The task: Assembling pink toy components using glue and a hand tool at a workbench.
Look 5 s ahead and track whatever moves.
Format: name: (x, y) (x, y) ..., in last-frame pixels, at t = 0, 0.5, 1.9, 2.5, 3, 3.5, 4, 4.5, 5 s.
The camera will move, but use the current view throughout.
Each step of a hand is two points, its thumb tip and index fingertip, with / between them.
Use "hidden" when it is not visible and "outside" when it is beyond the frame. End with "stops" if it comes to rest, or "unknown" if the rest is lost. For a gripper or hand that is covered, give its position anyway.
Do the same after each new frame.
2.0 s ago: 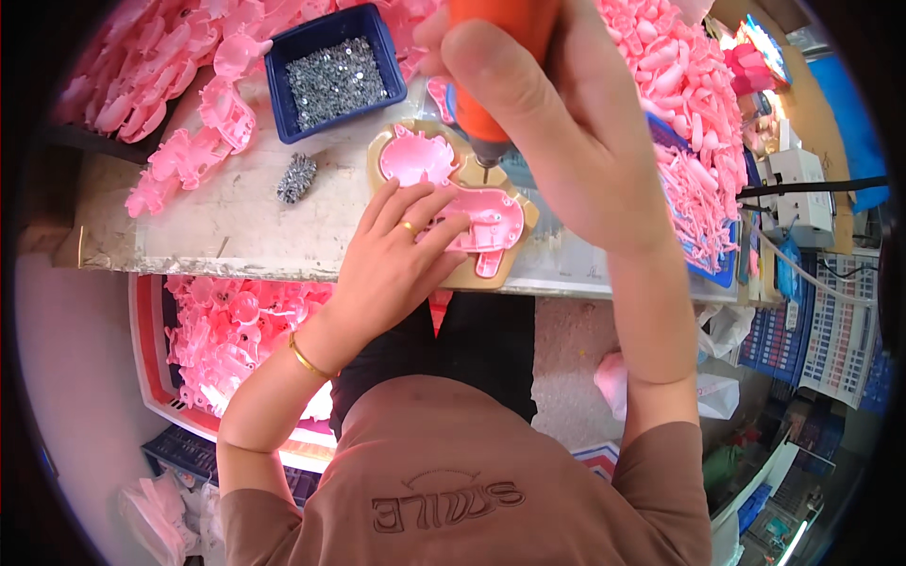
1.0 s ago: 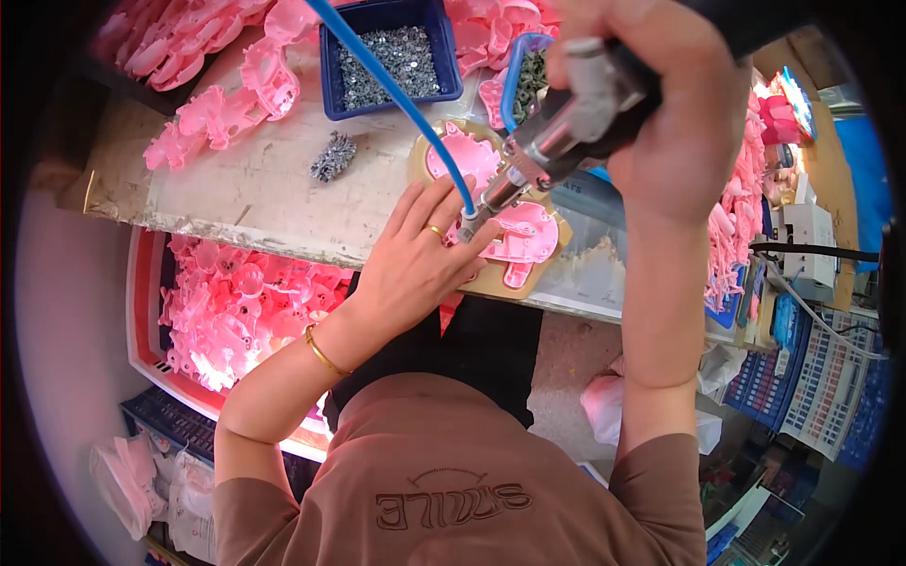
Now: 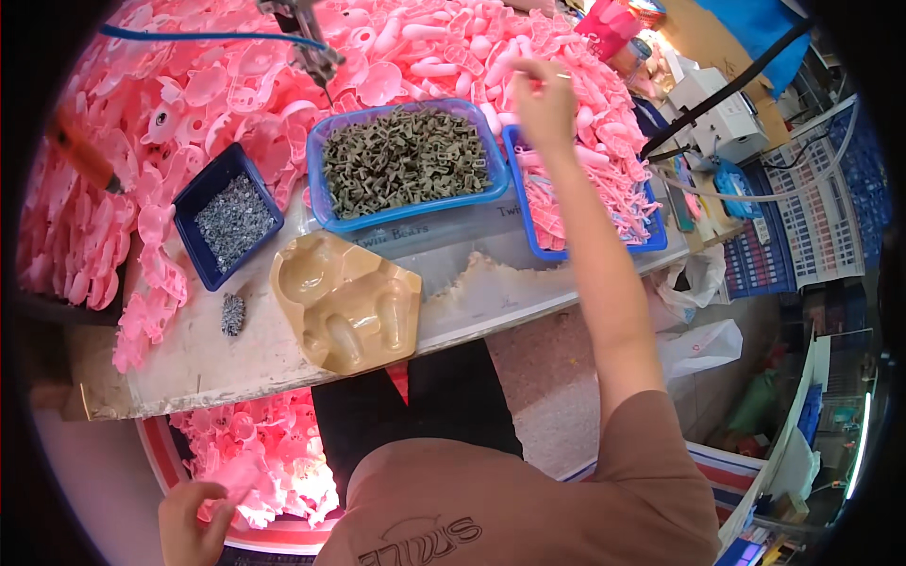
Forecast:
pink toy body shell: (157, 258) (157, 258) (157, 258) (157, 263) (287, 310) (346, 301) stops
small pink toy leg: hidden (534, 124) (339, 328) (353, 351) stops
small pink toy leg: hidden hidden (400, 312) (395, 326) (398, 337) stops
left hand: (224, 518)/(215, 493) (326, 406)/(319, 353) (360, 356)/(358, 337) (193, 293)/(178, 288) (380, 337)/(368, 330) (352, 325)/(324, 279) (357, 345)/(333, 287) (356, 340)/(336, 291) (354, 344)/(335, 300)
right hand: (515, 76)/(512, 63) (542, 133)/(548, 128) (409, 318)/(395, 307) (398, 314)/(389, 302) (416, 279)/(411, 270) (420, 318)/(400, 275) (414, 321)/(398, 288) (463, 157)/(459, 138) (467, 149)/(462, 135)

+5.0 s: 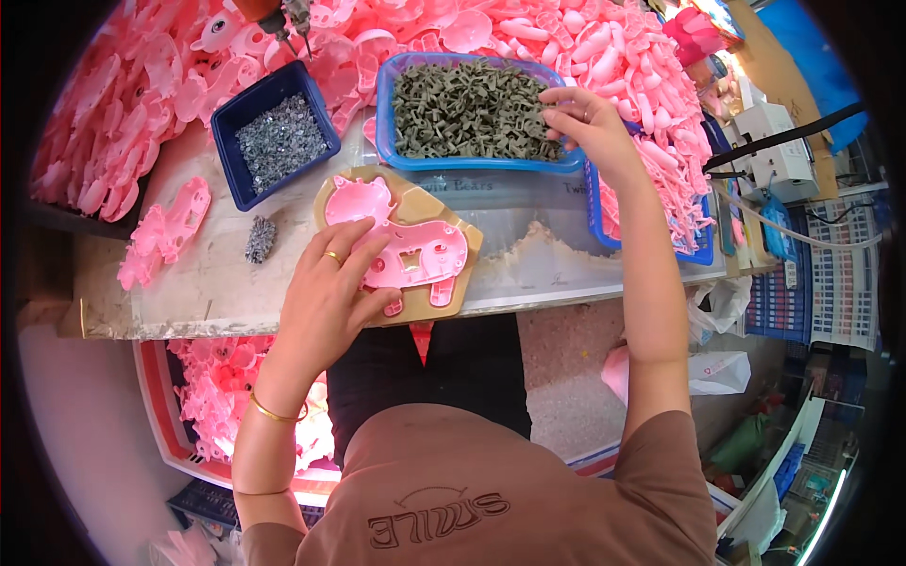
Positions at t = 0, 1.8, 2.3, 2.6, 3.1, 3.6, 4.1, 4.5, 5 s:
pink toy body shell: (399, 241) (397, 235) (397, 235) (397, 235) (397, 235) (383, 242) (379, 241) (383, 240) (393, 242)
small gray plastic connector: (549, 109) (439, 249) (436, 246) (433, 241) (424, 267) (386, 259) (375, 261) (379, 259) (385, 260)
thin pink plastic rod: hidden (647, 182) (468, 238) (465, 232) (443, 259) hidden hidden hidden (412, 251)
left hand: (390, 291)/(378, 241) (422, 228)/(429, 215) (422, 224)/(428, 216) (422, 224)/(424, 214) (414, 239)/(425, 231) (345, 233)/(350, 217) (349, 263)/(350, 244) (387, 298)/(381, 265) (387, 297)/(382, 267)
right hand: (542, 115)/(538, 101) (644, 188)/(636, 187) (494, 244)/(482, 237) (490, 240)/(482, 232) (452, 270)/(436, 244) (411, 261)/(400, 245) (404, 265)/(398, 253) (410, 264)/(402, 253) (437, 257)/(443, 247)

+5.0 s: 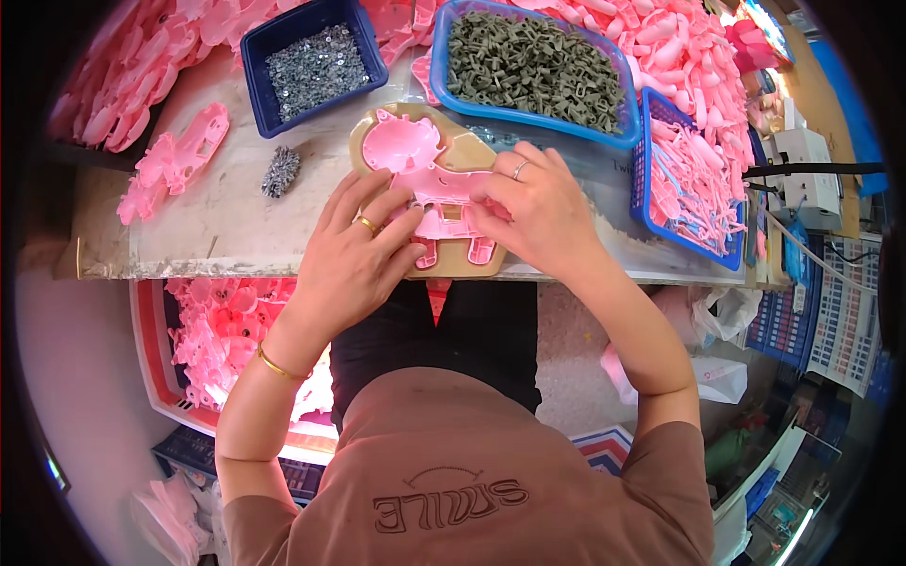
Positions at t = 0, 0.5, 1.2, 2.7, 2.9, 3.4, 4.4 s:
orange electric screwdriver: outside outside outside outside outside (497, 3) (614, 66)
small gray plastic connector: (422, 207) hidden hidden (399, 211) stops
left hand: (416, 248)/(415, 215) (418, 248)/(417, 211) (425, 248)/(423, 214) (357, 143)/(352, 135) (388, 171)/(372, 161) (426, 208)/(405, 181) (463, 240)/(450, 201)
right hand: (476, 212)/(484, 203) (397, 179)/(387, 145) outside outside (268, 42)/outside (313, 120)/(316, 55) (503, 107)/(506, 79)

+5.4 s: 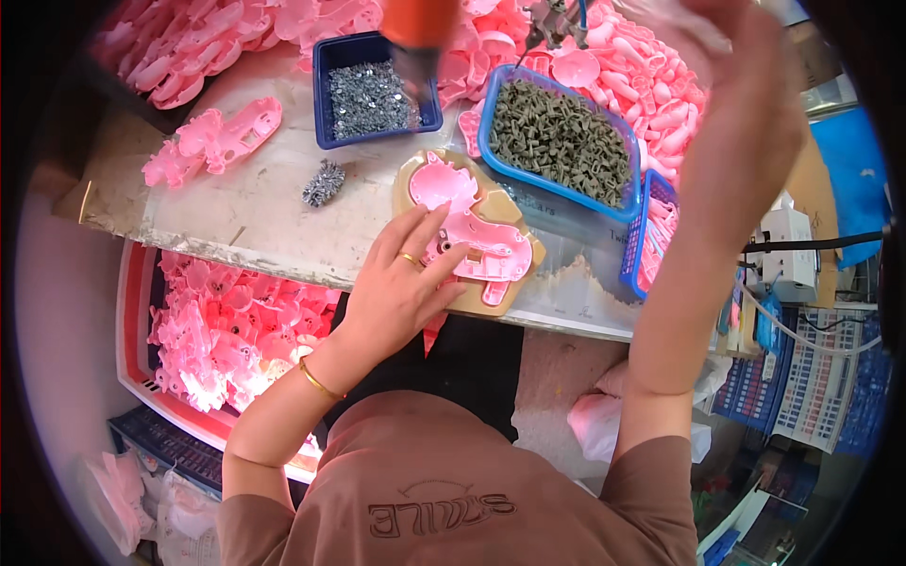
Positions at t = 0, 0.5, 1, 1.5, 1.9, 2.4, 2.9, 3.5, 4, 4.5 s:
black and metal tool with blue hose: (555, 21) (617, 81) (559, 144) (717, 63) (663, 94) stops
pink toy body shell: (470, 231) (474, 228) (479, 236) (483, 249) (191, 339) hidden hidden hidden hidden hidden
small pink toy leg: (494, 291) (494, 291) (494, 291) (527, 317) hidden hidden hidden hidden hidden hidden
left hand: (463, 288)/(470, 248) (469, 285)/(479, 251) (470, 284)/(478, 249) (465, 312)/(464, 295) (205, 364)/(203, 360) (262, 338)/(233, 307) (192, 330)/(164, 322) (172, 262)/(159, 279) (206, 278)/(194, 286) (282, 380)/(258, 370)
right hand: (752, 8)/outside outside (558, 55)/(593, 1) (765, 3)/outside (741, 99)/(726, 77) (621, 233)/(623, 225) (642, 239)/(641, 236) (624, 261)/(622, 256) (608, 266)/(604, 263) (623, 265)/(622, 261)

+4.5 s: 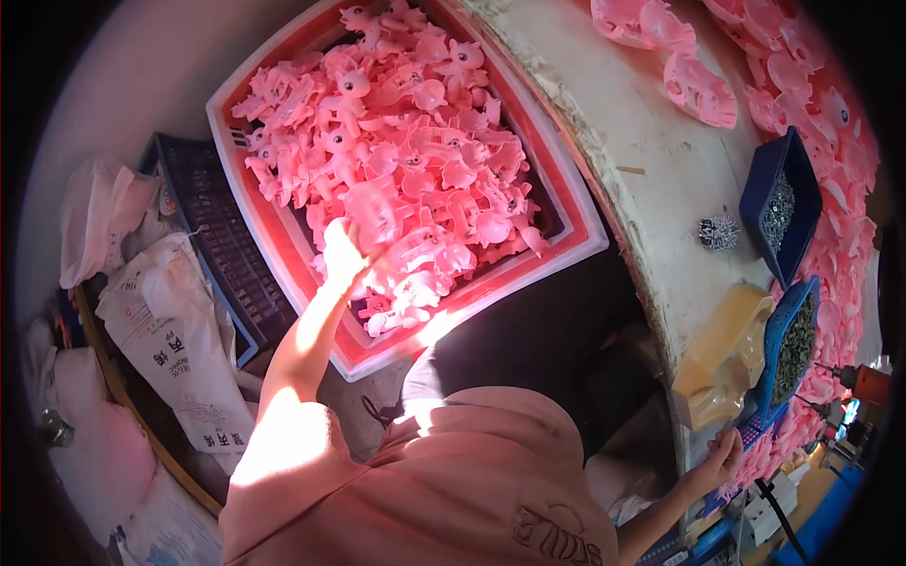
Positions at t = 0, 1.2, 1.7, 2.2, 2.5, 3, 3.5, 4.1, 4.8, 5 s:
small pink toy leg: hidden hidden hidden hidden hidden hidden hidden hidden (800, 387) (788, 402)
large red and white bin of pink parts: (396, 170) (396, 170) (396, 170) (399, 167) (393, 169) (401, 164) (400, 161) (463, 221) stops
left hand: (385, 255)/(364, 223) (443, 267)/(417, 236) (429, 197)/(424, 168) (411, 322)/(411, 305) (399, 338)/(399, 327) (431, 322)/(432, 304) (421, 314)/(417, 296) (507, 278)/(516, 274) (719, 438)/(745, 447) (744, 414)/(784, 409)
right hand: (731, 434)/(730, 427) (715, 438)/(714, 431) (712, 439)/(712, 432) (711, 431)/(709, 424) (725, 439)/(725, 431) (722, 442)/(723, 435) (734, 458)/(735, 450) (800, 380)/(801, 376) (793, 381)/(789, 386) (776, 399)/(771, 402)

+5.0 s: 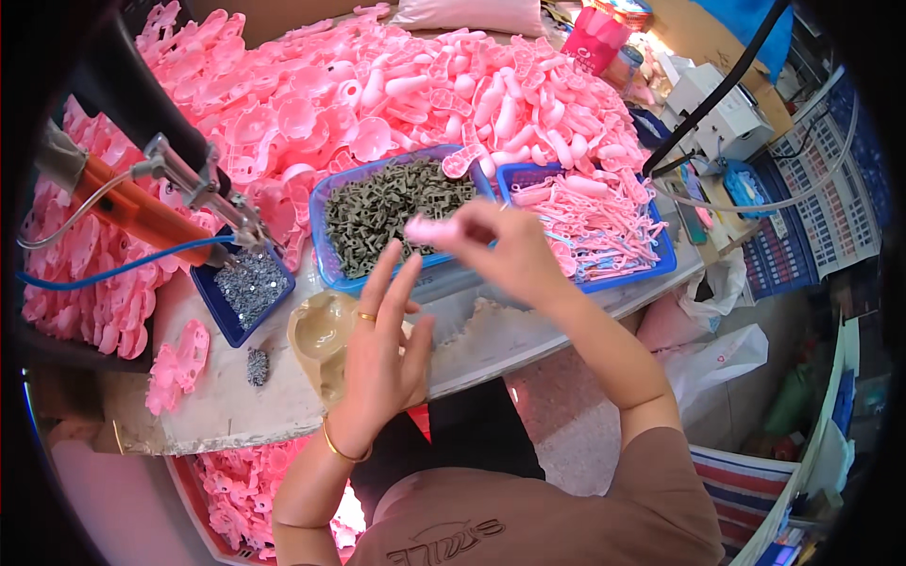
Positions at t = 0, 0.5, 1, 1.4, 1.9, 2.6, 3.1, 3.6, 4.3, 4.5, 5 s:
pink toy body shell: (184, 358) (184, 358) (184, 358) (184, 358) (184, 358) (291, 386) (355, 355) (357, 350) stops
small pink toy leg: (432, 231) (385, 335) (366, 375) (398, 367) (401, 384) stops
small pink toy leg: hidden (515, 153) (431, 291) (413, 343) (367, 378) (363, 397) hidden hidden hidden hidden hidden
left hand: (427, 321)/(416, 259) (393, 361)/(396, 340) (376, 404)/(381, 390) (407, 400)/(413, 380) (382, 436)/(389, 422) (297, 434)/(300, 415) (377, 392)/(366, 352) (396, 380)/(368, 331) (404, 381)/(368, 336) (403, 377)/(369, 335) (392, 361)/(367, 333)
right hand: (453, 229)/(468, 229) (523, 145)/(519, 136) (453, 306)/(436, 281) (414, 321)/(429, 308) (347, 376)/(379, 347) (380, 322)/(398, 320) (423, 365)/(400, 326) (420, 367)/(391, 323) (418, 308)/(404, 286) (409, 217)/(416, 208) (407, 226)/(409, 213)

